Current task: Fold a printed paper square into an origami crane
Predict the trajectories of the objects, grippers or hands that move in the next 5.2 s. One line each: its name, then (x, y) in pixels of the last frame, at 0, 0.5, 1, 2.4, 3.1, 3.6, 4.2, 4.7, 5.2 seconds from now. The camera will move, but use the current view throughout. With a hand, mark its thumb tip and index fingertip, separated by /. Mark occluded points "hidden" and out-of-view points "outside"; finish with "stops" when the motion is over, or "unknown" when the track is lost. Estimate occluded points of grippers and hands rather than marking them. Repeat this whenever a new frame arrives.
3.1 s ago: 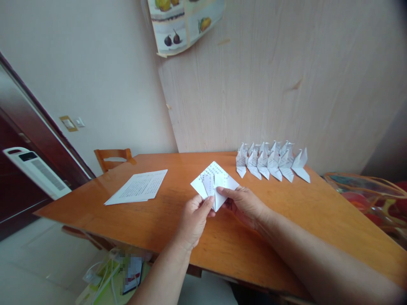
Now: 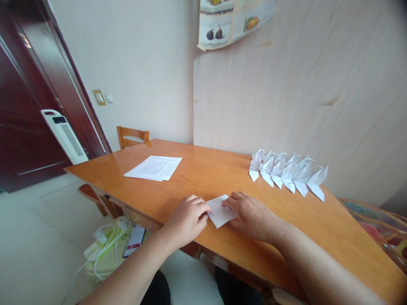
left hand: (205, 216)/(211, 216) (204, 216)/(210, 219) (207, 214)/(209, 220) (214, 209)/(207, 218) (214, 210)/(206, 217) (215, 211)/(208, 218) (214, 213)/(208, 215) (216, 214)/(232, 218) (218, 218)/(234, 220)
right hand: (234, 220)/(224, 210) (229, 223)/(226, 226) (224, 212)/(230, 216) (239, 217)/(244, 219) (239, 217)/(245, 219) stops

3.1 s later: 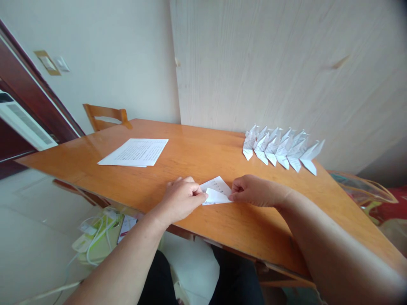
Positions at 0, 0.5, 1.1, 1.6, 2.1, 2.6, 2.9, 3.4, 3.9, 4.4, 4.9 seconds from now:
left hand: (206, 194)/(198, 202) (208, 195)/(200, 203) (206, 198)/(200, 200) (208, 199)/(226, 202) (211, 202)/(228, 203) (209, 201)/(229, 204) (209, 201)/(229, 203) (205, 201)/(225, 202) (198, 199)/(217, 193) stops
right hand: (233, 199)/(239, 200) (233, 199)/(238, 200) (233, 199)/(238, 199) (235, 200)/(237, 198) (234, 199)/(238, 197) (241, 198)/(247, 196) (241, 192)/(246, 193) (228, 198)/(228, 198) (216, 198)/(224, 200) (212, 203)/(224, 201) (208, 204)/(222, 203)

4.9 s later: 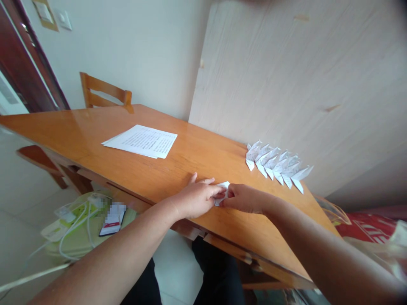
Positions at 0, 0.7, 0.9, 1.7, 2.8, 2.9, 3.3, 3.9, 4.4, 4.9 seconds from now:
partly folded printed paper square: (221, 192) (222, 191) (222, 192) (227, 194) (228, 194) (226, 194) (234, 209) (231, 211) (231, 215) (228, 214)
left hand: (211, 198)/(229, 196) (218, 200)/(228, 196) (218, 201)/(228, 198) (215, 201)/(226, 198) (215, 202)/(227, 202) (214, 201)/(225, 204) (223, 209)/(227, 205) (222, 216)/(232, 212) (216, 238)/(230, 226) (206, 224)/(223, 224)
right hand: (219, 205)/(230, 206) (222, 206)/(226, 206) (224, 206)/(231, 207) (241, 208)/(247, 205) (247, 201)/(239, 193) (245, 211)/(236, 197) (231, 254)/(228, 228) (248, 242)/(248, 212) (247, 245)/(247, 211) (237, 243)/(231, 220)

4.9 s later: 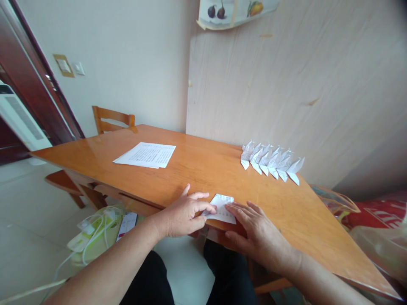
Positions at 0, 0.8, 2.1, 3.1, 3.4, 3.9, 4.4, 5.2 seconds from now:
left hand: (202, 218)/(217, 217) (203, 211)/(208, 214) (206, 208)/(203, 214) (207, 215)/(204, 214) (206, 214)/(204, 214) (206, 204)/(205, 213) (207, 213)/(204, 213) (209, 212)/(223, 213)
right hand: (231, 233)/(224, 213) (231, 215)/(227, 219) (225, 205)/(232, 212) stops

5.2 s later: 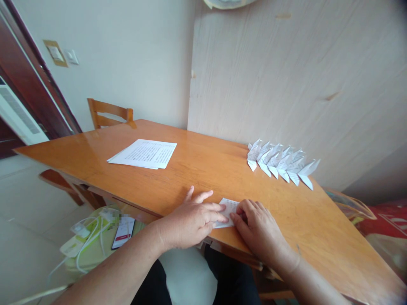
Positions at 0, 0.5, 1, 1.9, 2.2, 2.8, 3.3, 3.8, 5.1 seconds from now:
left hand: (215, 223)/(231, 225) (215, 224)/(230, 225) (215, 224)/(231, 225) (215, 224)/(229, 224) (214, 223)/(229, 223) (214, 223)/(230, 224) (215, 223)/(231, 224) (219, 224)/(232, 223) (216, 223)/(226, 216)
right hand: (236, 214)/(239, 219) (241, 213)/(239, 217) (241, 225)/(232, 216) (248, 239)/(243, 228) (249, 221)/(245, 222) (241, 221)/(239, 223) (236, 220)/(239, 224) (230, 222)/(233, 227) (221, 225)/(226, 231)

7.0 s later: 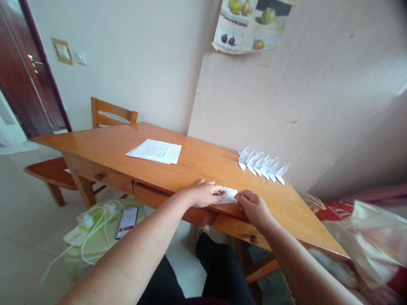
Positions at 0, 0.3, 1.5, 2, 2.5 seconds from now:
partly folded printed paper square: (228, 196) (228, 195) (234, 189) (243, 192) (239, 200)
left hand: (223, 199)/(228, 196) (222, 201)/(228, 200) (222, 187)/(227, 186) (230, 192)/(233, 191) (230, 199)/(235, 201)
right hand: (238, 197)/(236, 202) (240, 202)/(234, 198) (258, 200)/(253, 191) (246, 199)/(242, 202) (250, 210)/(243, 202)

